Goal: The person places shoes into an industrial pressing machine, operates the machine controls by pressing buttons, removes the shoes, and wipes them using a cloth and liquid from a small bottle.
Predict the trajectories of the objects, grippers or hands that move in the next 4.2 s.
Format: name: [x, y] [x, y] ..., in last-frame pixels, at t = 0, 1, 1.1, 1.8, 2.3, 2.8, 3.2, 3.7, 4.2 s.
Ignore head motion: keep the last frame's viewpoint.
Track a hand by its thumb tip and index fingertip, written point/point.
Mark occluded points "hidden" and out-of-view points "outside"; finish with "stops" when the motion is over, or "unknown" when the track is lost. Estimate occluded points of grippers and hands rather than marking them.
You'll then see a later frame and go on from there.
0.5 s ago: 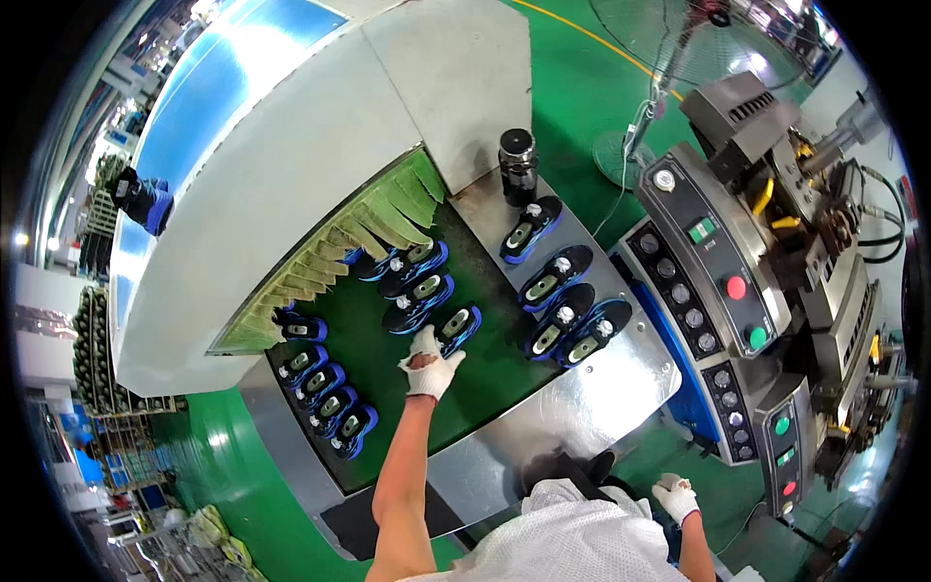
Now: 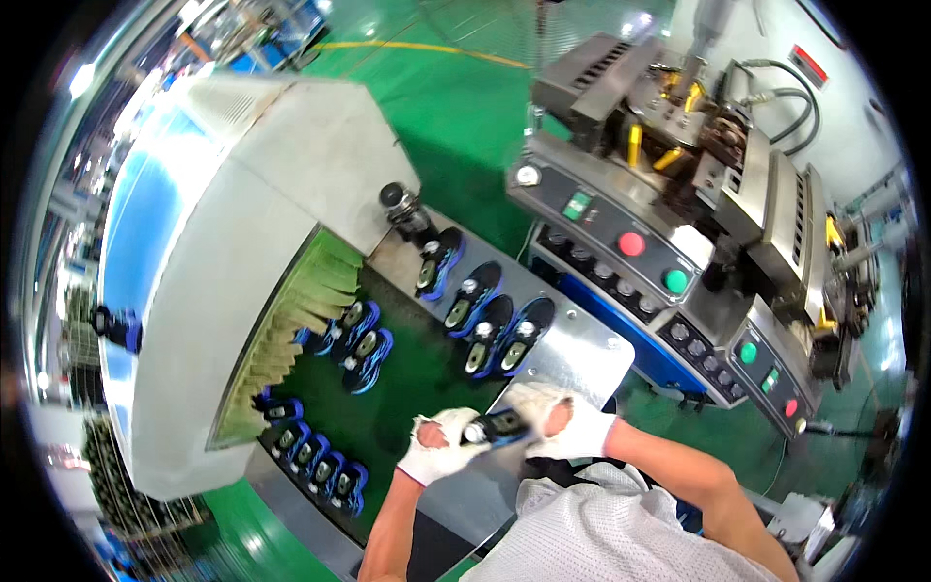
black and blue sneaker: [498, 428] [746, 348] [743, 340] [745, 309] [800, 284] [769, 325] [791, 262] [654, 144] [674, 131]
black and blue sneaker: hidden hidden hidden [685, 115] [685, 115] [660, 113] [680, 104] [570, 347] [537, 358]
left hand: [485, 445]/[472, 425] [453, 342]/[443, 362] [454, 334]/[442, 355] [516, 360]/[490, 338] [593, 260]/[592, 241] [646, 136]/[636, 107] [661, 108]/[639, 77] [571, 373]/[556, 360] [545, 386]/[524, 367]
right hand: [530, 453]/[520, 404] [768, 375]/[730, 356] [765, 370]/[728, 351] [757, 351]/[714, 323] [786, 331]/[738, 292] [733, 379]/[729, 368] [765, 314]/[757, 311] [673, 125]/[673, 131] [658, 122]/[660, 122]

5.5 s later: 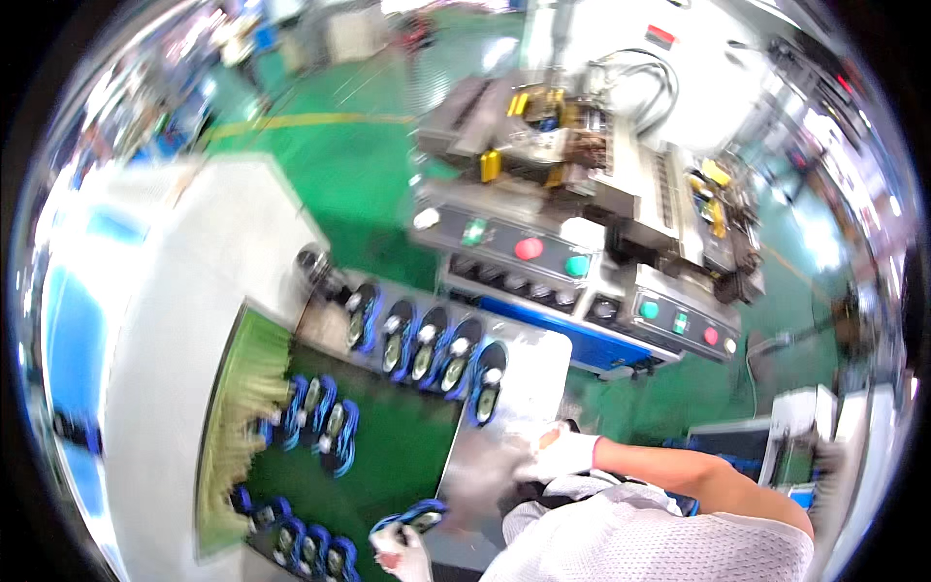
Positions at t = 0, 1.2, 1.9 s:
black and blue sneaker: [412, 522] [756, 336] [689, 206]
black and blue sneaker: hidden [729, 208] [608, 341]
left hand: [413, 535]/[395, 527] [682, 209]/[664, 203] [556, 398]/[517, 379]
right hand: [522, 475]/[511, 437] [735, 372]/[733, 367] [670, 211]/[674, 217]

